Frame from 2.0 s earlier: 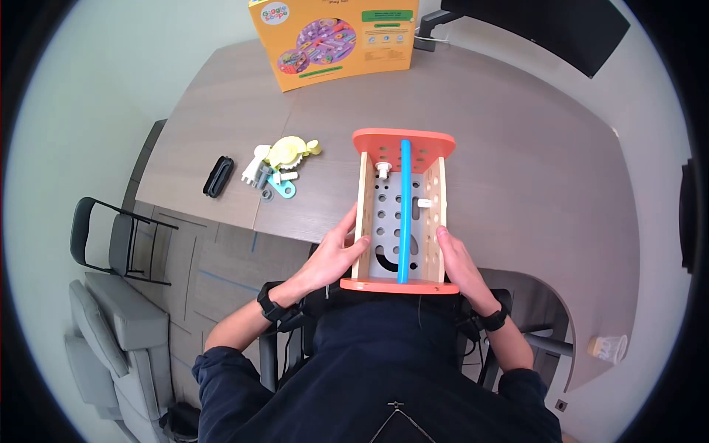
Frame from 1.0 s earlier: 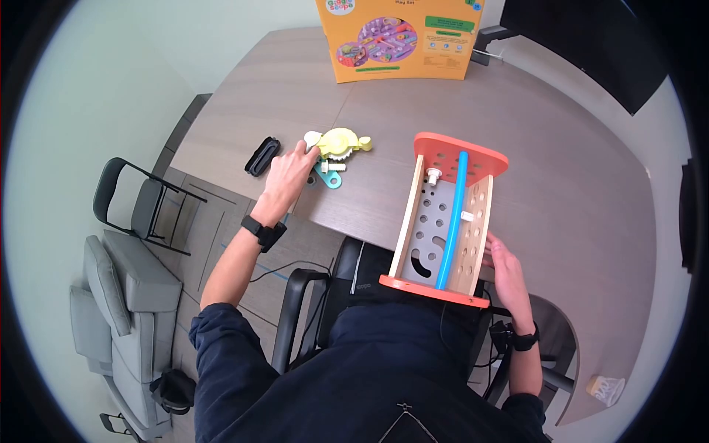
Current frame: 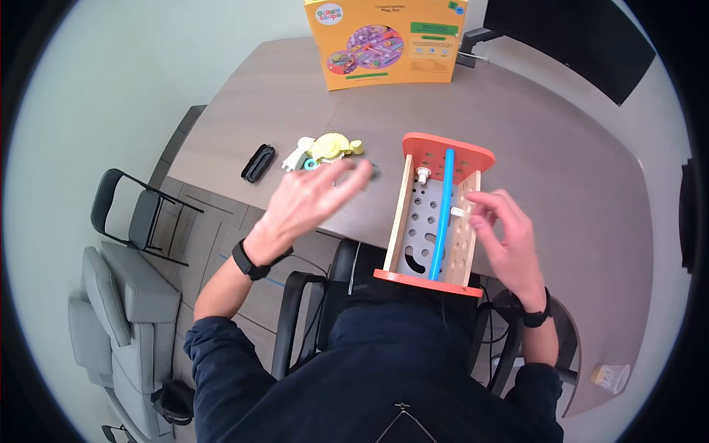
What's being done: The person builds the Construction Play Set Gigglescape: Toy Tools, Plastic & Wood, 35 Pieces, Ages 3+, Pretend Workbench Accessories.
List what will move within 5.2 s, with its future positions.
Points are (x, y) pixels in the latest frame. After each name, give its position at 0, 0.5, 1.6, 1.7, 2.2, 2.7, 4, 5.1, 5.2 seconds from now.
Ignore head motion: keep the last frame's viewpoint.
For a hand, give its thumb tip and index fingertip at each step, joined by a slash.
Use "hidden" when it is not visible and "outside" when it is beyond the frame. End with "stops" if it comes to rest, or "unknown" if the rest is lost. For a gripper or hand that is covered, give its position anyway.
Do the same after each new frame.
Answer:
gray toy bolt: (370, 171) (430, 220) (477, 260) (475, 258) (471, 255) (467, 254) stops
gray toy nut: (306, 184) (306, 184) (416, 219) (423, 227) (450, 245) stops
left hand: (342, 183)/(362, 165) (399, 230)/(418, 218) (403, 225)/(412, 211) (413, 233)/(422, 219) (442, 249)/(444, 234) stops
right hand: (473, 219)/(470, 197) (435, 235)/(431, 212) (485, 268)/(489, 256) (484, 266)/(488, 255) (478, 262)/(482, 249) (473, 261)/(477, 248) (472, 255)/(469, 250) stops

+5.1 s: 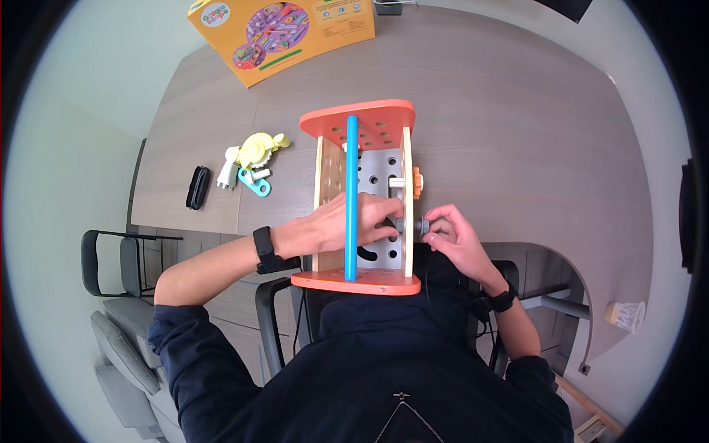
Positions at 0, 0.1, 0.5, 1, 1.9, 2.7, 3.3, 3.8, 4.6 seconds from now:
right hand: (430, 229)/(428, 217) (428, 228)/(425, 218) (432, 221)/(428, 216) (429, 220)/(427, 225) (420, 227)/(417, 232) (423, 223)/(419, 220) (418, 227)/(416, 223) (418, 224)/(413, 224) (421, 224)/(419, 222)

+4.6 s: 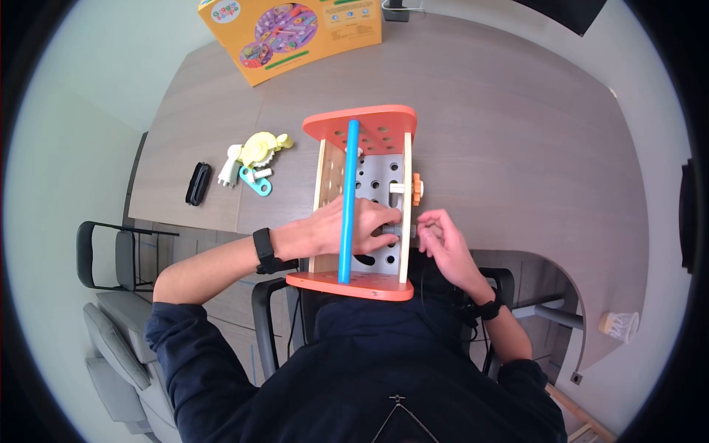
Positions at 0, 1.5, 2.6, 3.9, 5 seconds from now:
wooden toy toolbox workbench with orange ends: (359, 205) (352, 180) (368, 154) (360, 164) (360, 164)
gray toy bolt: (414, 230) (413, 206) hidden (387, 197) (387, 197)
gray toy nut: (397, 229) (397, 208) hidden hidden hidden
white toy bolt: (260, 174) (260, 174) (260, 174) (374, 147) (424, 148)
left hand: (392, 241)/(395, 223) (386, 215)/(388, 196) (290, 173)/(309, 165) (368, 154)/(350, 130) (432, 162)/(416, 137)
right hand: (421, 230)/(418, 227) (402, 219)/(411, 180) (405, 193)/(356, 179) (477, 152)/(462, 136) (453, 154)/(433, 146)

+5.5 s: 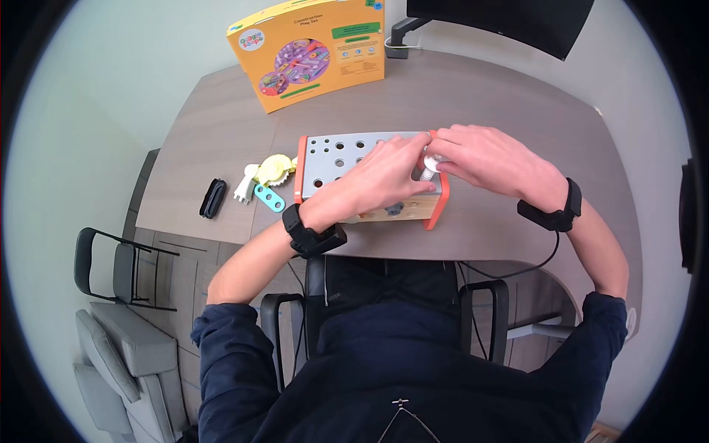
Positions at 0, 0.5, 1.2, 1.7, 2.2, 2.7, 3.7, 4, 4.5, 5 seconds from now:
left hand: (432, 186)/(424, 158) (430, 180)/(425, 149) (426, 183)/(421, 170) (425, 187)/(421, 171) (425, 184)/(420, 170) (428, 181)/(420, 158) (432, 184)/(426, 141) stops
right hand: (446, 165)/(440, 156) (438, 173)/(428, 161) (436, 173)/(428, 160) (430, 169)/(429, 158) (433, 169)/(435, 156) (430, 168)/(429, 157) (426, 162)/(434, 153) (426, 170)/(428, 162) (427, 178)/(432, 170) (428, 174)/(426, 165)

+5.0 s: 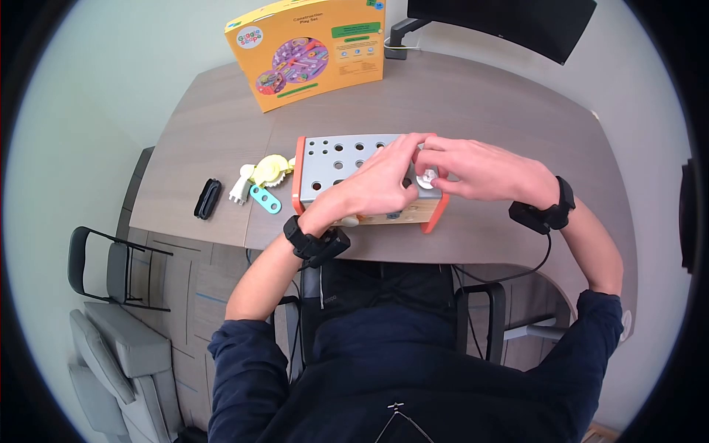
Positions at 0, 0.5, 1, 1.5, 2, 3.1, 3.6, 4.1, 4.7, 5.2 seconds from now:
yellow toy circular saw with white mount: (269, 171) (269, 171) (269, 171) (269, 171) (269, 171) (269, 171) (269, 171) (268, 159) (296, 114) (310, 139)
left hand: (424, 193)/(426, 140) (413, 187)/(426, 137) (417, 187)/(425, 137) (417, 189)/(427, 133) (419, 191)/(429, 134) (409, 190)/(444, 151) (263, 148)/(265, 133) (251, 171)/(240, 166) (313, 131)/(308, 114) (315, 142)/(302, 108)
right hand: (429, 178)/(426, 168) (431, 178)/(431, 170) (426, 176)/(427, 166) (431, 176)/(443, 169) (429, 181)/(448, 170) (419, 181)/(435, 177) (415, 182)/(436, 176) (422, 173)/(443, 171) (323, 69)/(346, 87) (267, 95)/(286, 126)

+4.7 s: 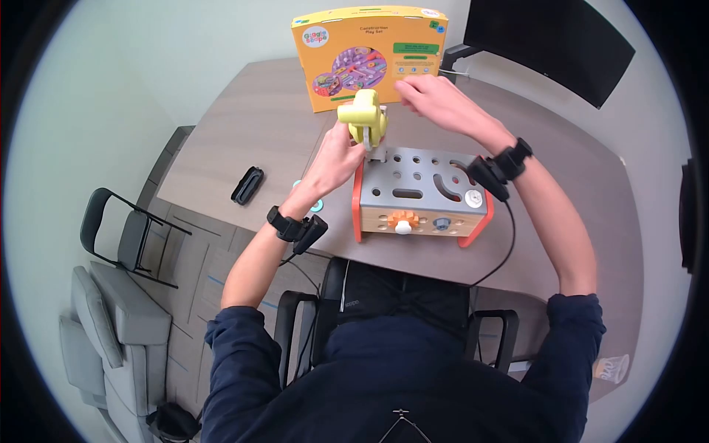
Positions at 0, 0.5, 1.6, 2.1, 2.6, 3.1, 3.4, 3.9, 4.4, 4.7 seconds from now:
yellow toy circular saw with white mount: (366, 120) (376, 146) (378, 147) (378, 147) (378, 147) (377, 148) (377, 155) (375, 155) (376, 171) (376, 160)
teal three-hole strip: (311, 200) (311, 200) (309, 198) (327, 175) (374, 192) stops
left hand: (376, 138)/(372, 122) (376, 149)/(370, 115) (296, 208)/(300, 192) (313, 194)/(315, 175) (352, 197)/(368, 174) (351, 196)/(367, 170) (343, 195)/(355, 155) (372, 227)/(343, 144) (375, 218)/(338, 145) (377, 217)/(338, 145)
right hand: (396, 83)/(411, 103) (339, 96)/(349, 128) (424, 162)/(425, 159) (426, 173)/(425, 170) (401, 104)/(401, 111) (381, 113)/(379, 122) (380, 119)/(376, 125) (379, 115)/(371, 128) (377, 141)/(372, 127) (383, 124)/(373, 121)

